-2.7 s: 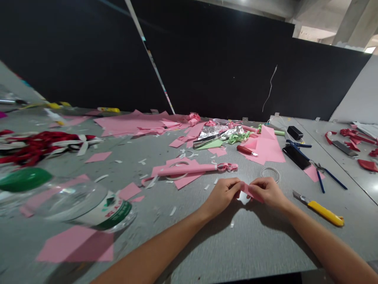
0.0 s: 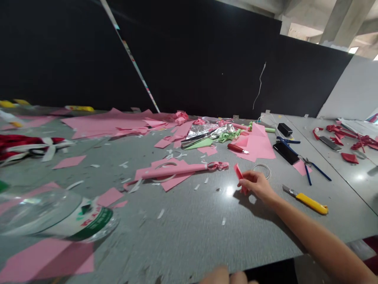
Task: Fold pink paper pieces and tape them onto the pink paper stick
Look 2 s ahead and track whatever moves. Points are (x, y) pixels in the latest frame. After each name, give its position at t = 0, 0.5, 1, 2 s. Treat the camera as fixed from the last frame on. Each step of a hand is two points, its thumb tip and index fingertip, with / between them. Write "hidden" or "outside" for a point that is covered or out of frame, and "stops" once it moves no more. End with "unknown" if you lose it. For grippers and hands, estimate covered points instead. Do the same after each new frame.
small folded pink paper piece: (240, 175) (244, 176) (240, 179) (233, 204)
right hand: (239, 182)/(240, 182) (240, 181)/(240, 180) (240, 181)/(239, 181) (233, 210)/(223, 188)

